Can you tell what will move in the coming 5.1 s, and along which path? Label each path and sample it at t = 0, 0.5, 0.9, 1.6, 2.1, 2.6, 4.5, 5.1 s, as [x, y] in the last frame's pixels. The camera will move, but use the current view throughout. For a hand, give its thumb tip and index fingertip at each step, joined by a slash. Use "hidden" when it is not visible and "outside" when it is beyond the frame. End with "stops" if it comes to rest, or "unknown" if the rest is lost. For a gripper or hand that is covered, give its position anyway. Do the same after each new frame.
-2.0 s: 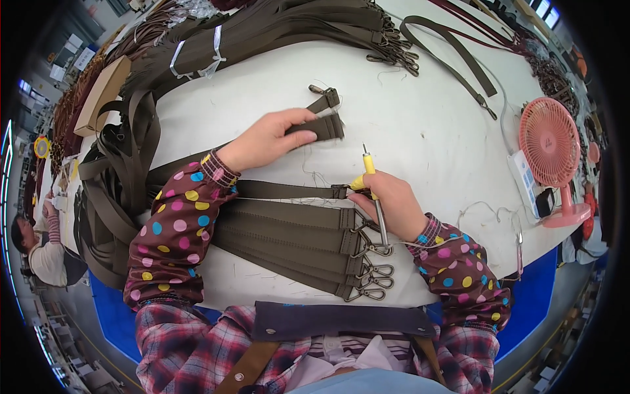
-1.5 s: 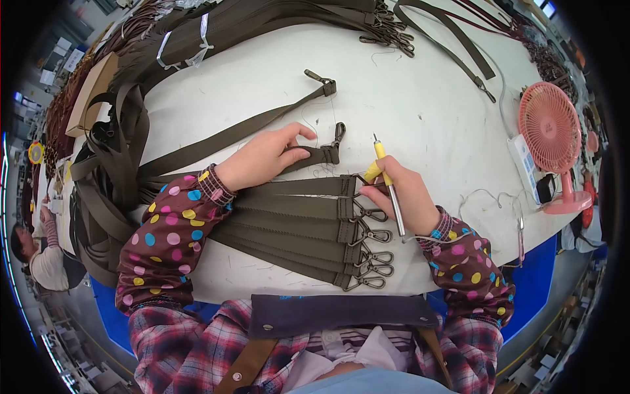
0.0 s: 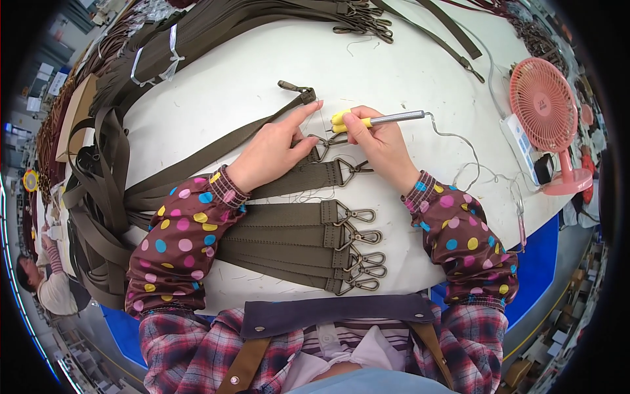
yellow and silver corded thread burner: [379, 120] [391, 130] [382, 170] [363, 157] [389, 157] [389, 141] [391, 138] [385, 145]
olive webbing strap with metal hook: [290, 180] [290, 180] [288, 178] [292, 162] [310, 169] [313, 167] [288, 174] [305, 174]
olive webbing strap with metal hook: [300, 157] [302, 159] [256, 131] stops
left hand: [314, 143]/[319, 101] [314, 144]/[317, 106] [293, 121]/[297, 100] [301, 176]/[303, 138] [323, 182]/[322, 165] [322, 179]/[315, 167] [264, 133]/[257, 122] [317, 173]/[310, 167]
right hand: [345, 117]/[338, 123] [355, 120]/[350, 121] [364, 168]/[362, 152] [351, 155]/[344, 142] [356, 148]/[351, 137] [354, 140]/[359, 150] [359, 133]/[362, 148] [344, 151]/[358, 153]

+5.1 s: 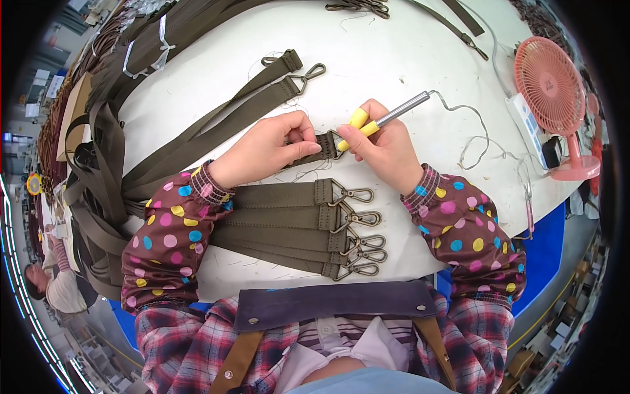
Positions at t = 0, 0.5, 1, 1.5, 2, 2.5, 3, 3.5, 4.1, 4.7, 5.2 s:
yellow and silver corded thread burner: [382, 121] [378, 123] [376, 123] [378, 121] [380, 119] [375, 125] [373, 125] [378, 114] [375, 111] [374, 111] [382, 103]
olive webbing strap with metal hook: [300, 155] [308, 152] [307, 153] [307, 153] [298, 157] [287, 161] [287, 161] [290, 156] stops
left hand: [313, 153]/[304, 148] [317, 142]/[307, 139] [317, 142]/[308, 140] [318, 141]/[308, 139] [314, 137]/[307, 133] [321, 149]/[321, 136] [325, 149]/[321, 137] [318, 130]/[311, 125] [320, 129]/[313, 122] [319, 128]/[312, 121] [317, 139]/[312, 121]

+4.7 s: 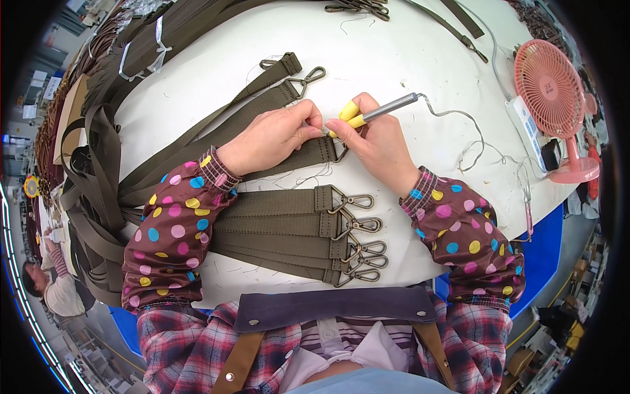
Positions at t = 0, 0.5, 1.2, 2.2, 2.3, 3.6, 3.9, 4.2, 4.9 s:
left hand: [318, 132]/[310, 125] [316, 142]/[310, 125] [274, 169]/[264, 164] [309, 137]/[300, 129] [310, 138]/[301, 129] [309, 128]/[300, 130] stops
right hand: [329, 123]/[348, 122] [336, 112]/[354, 117] [338, 110]/[351, 119] [328, 119]/[347, 121] stops

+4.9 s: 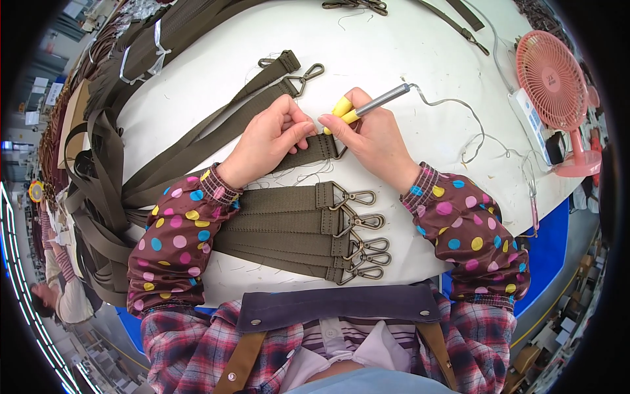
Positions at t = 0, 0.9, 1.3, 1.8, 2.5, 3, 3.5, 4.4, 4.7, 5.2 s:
yellow and silver corded thread burner: [366, 108] [365, 143] [365, 135] [384, 119] [366, 120] [365, 120] [374, 115] [371, 116] [377, 107] [367, 109]
olive webbing strap with metal hook: [295, 157] [302, 155] [283, 137] [299, 151] [306, 149] [306, 149] [295, 160] stops
left hand: [309, 123]/[301, 124] [315, 149]/[298, 137] [272, 154]/[270, 142] [310, 164]/[306, 147] [311, 147]/[299, 147] [311, 145]/[299, 146] [318, 152]/[315, 144] [321, 145]/[315, 137] [314, 128]/[307, 128] [315, 128]/[308, 128]
right hand: [322, 118]/[347, 118] [336, 140]/[336, 122] [339, 131]/[338, 115] [338, 125]/[335, 121] [326, 138]/[345, 131] [326, 138]/[345, 131] [334, 131]/[348, 128] [334, 131]/[347, 129] [334, 120]/[349, 118] [328, 122]/[342, 119]

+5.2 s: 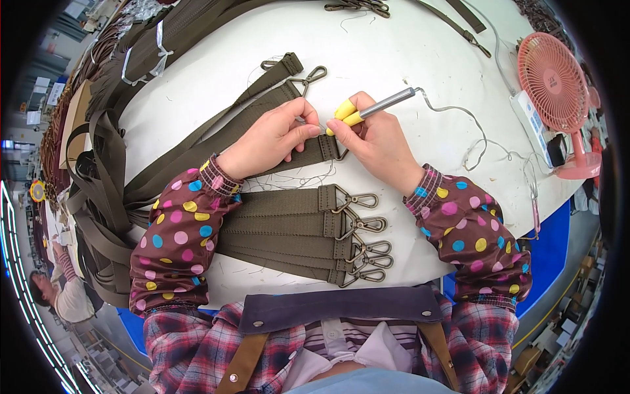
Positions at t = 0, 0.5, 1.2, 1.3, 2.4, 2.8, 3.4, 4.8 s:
yellow and silver corded thread burner: [370, 111] [382, 107] [376, 108] [378, 108] [379, 141] [367, 143] [364, 143] [362, 114]
olive webbing strap with metal hook: [295, 158] [296, 159] [295, 157] [295, 157] [278, 204] stops
olive webbing strap with metal hook: [247, 117] [247, 117] [247, 117] [247, 117] [283, 137] [289, 153] [268, 159] [292, 149]
left hand: [318, 130]/[311, 130] [321, 129]/[319, 118] [318, 128]/[310, 125] [317, 128]/[308, 122] [293, 141]/[285, 116] [309, 162]/[305, 149] [256, 166]/[253, 148] [299, 146]/[289, 144]
right hand: [331, 124]/[345, 120] [342, 113]/[356, 115] [335, 118]/[350, 117] [336, 117]/[350, 116] [352, 129]/[351, 116] [339, 136]/[337, 115] [345, 134]/[337, 117] [318, 130]/[340, 128]

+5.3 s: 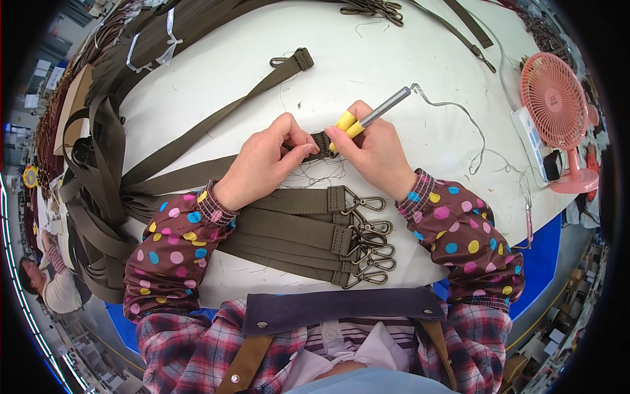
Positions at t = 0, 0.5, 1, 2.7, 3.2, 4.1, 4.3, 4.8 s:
olive webbing strap with metal hook: [305, 148] [291, 156] [272, 156] [285, 156] [285, 155] [288, 154] stops
left hand: [308, 147]/[298, 144] [298, 156]/[302, 140] [305, 147]/[312, 136] [320, 143]/[315, 135] [323, 144]/[317, 133] [319, 129]/[311, 123] stops
right hand: [328, 131]/[348, 131] [332, 127]/[346, 129] [325, 125]/[337, 126] [329, 131]/[349, 129] [327, 132]/[349, 130] [330, 117]/[354, 118] stops

